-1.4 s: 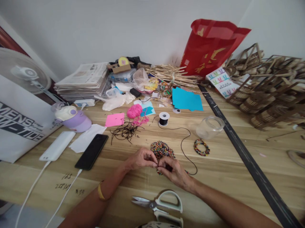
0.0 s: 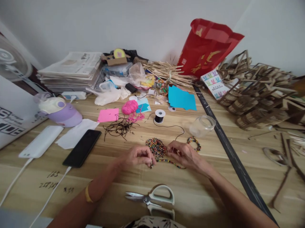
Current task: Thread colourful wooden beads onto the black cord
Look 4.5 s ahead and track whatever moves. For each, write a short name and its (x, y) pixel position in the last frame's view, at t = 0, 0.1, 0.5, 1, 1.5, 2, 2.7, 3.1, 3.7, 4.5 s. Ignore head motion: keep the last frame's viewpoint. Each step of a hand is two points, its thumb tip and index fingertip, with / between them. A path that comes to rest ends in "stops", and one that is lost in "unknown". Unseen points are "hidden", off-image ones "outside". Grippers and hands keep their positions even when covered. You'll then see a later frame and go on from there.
black cord strung with colourful beads: (169, 162) (169, 162) (164, 161) (159, 188) (155, 179) (153, 178) (155, 177) (155, 179) (157, 176) (163, 165)
left hand: (152, 161)/(149, 162) (153, 157)/(149, 158) (151, 152)/(149, 154) (148, 160)/(147, 161) (156, 154)/(153, 156) (158, 156)/(157, 157) (152, 167)/(155, 171) (153, 168)/(156, 170) (157, 181)/(155, 179) (161, 168)/(162, 169)
right hand: (169, 153)/(170, 154) (174, 157)/(176, 158) (179, 167)/(178, 170) (177, 177)/(177, 184) (162, 167)/(162, 167) (159, 165)/(161, 168) (163, 162)/(163, 167) (164, 164)/(162, 166) (164, 164)/(163, 166) (164, 166)/(166, 169)

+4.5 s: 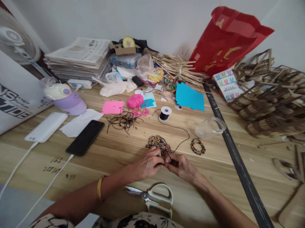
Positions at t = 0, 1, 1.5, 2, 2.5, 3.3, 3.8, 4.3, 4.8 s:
black cord strung with colourful beads: (164, 163) (163, 167) (158, 170) stops
left hand: (163, 166)/(163, 168) (162, 167)/(162, 170) (159, 166)/(159, 167) (151, 166)/(150, 168) (152, 161)/(155, 163) (157, 163)/(160, 165) stops

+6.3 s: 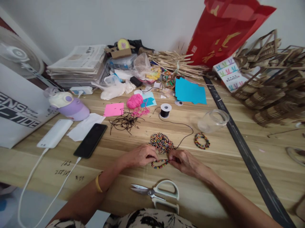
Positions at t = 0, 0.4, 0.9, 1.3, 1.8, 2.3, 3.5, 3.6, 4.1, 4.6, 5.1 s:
black cord strung with colourful beads: (159, 166) (159, 166) (159, 166) (159, 166) (160, 166) (160, 166) (163, 165) (163, 165) (164, 164) stops
left hand: (156, 160)/(159, 164) (153, 160)/(157, 163) (153, 159)/(155, 163) (151, 161)/(154, 166) (151, 162)/(153, 167) (150, 164)/(155, 169) (155, 168)/(154, 170) (156, 169)/(154, 170) (159, 170)/(157, 170) (161, 169)/(159, 169) (164, 168)/(161, 168)

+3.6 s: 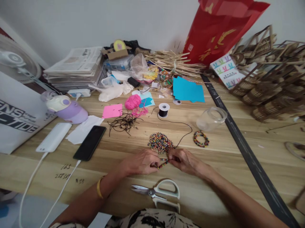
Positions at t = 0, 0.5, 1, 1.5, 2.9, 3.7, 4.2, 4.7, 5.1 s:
left hand: (156, 169)/(154, 170) (159, 170)/(157, 170) (161, 169)/(159, 169) (164, 168)/(161, 168) (167, 165)/(165, 165) (167, 165)/(166, 166) (166, 161)/(165, 163) (165, 158)/(168, 160) (166, 162)/(165, 163)

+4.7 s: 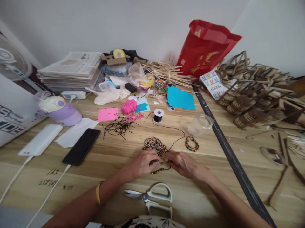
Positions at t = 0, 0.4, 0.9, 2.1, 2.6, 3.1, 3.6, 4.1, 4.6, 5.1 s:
black cord strung with colourful beads: (159, 170) (157, 172) (154, 173) (150, 178) (152, 180) stops
left hand: (158, 161)/(161, 164) (160, 165)/(158, 167) (157, 160)/(157, 163) (154, 168)/(155, 171) (149, 169)/(151, 173) (150, 162)/(153, 164) (153, 161)/(155, 163) (145, 149)/(145, 151) (144, 153)/(146, 155) (150, 158)/(150, 157)
right hand: (170, 162)/(165, 165) (162, 165)/(159, 166) (159, 155)/(162, 159) (158, 159)/(160, 163) (162, 170)/(160, 173) (159, 166)/(160, 169) (158, 162)/(158, 164) stops

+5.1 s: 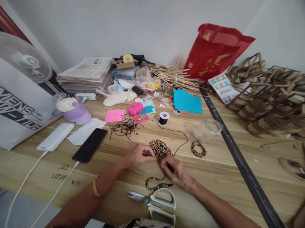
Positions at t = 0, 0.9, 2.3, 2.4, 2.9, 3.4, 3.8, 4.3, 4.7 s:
small wooden bead: (154, 158) (158, 164) (159, 165) (159, 165) (160, 165) (160, 166) hidden hidden hidden
left hand: (155, 160)/(154, 159) (160, 167)/(158, 165) (160, 168)/(159, 166) (160, 168)/(159, 166) (160, 168)/(159, 166) (160, 168)/(158, 166) (161, 168)/(159, 168) (159, 166)/(159, 167) (158, 166)/(158, 166)

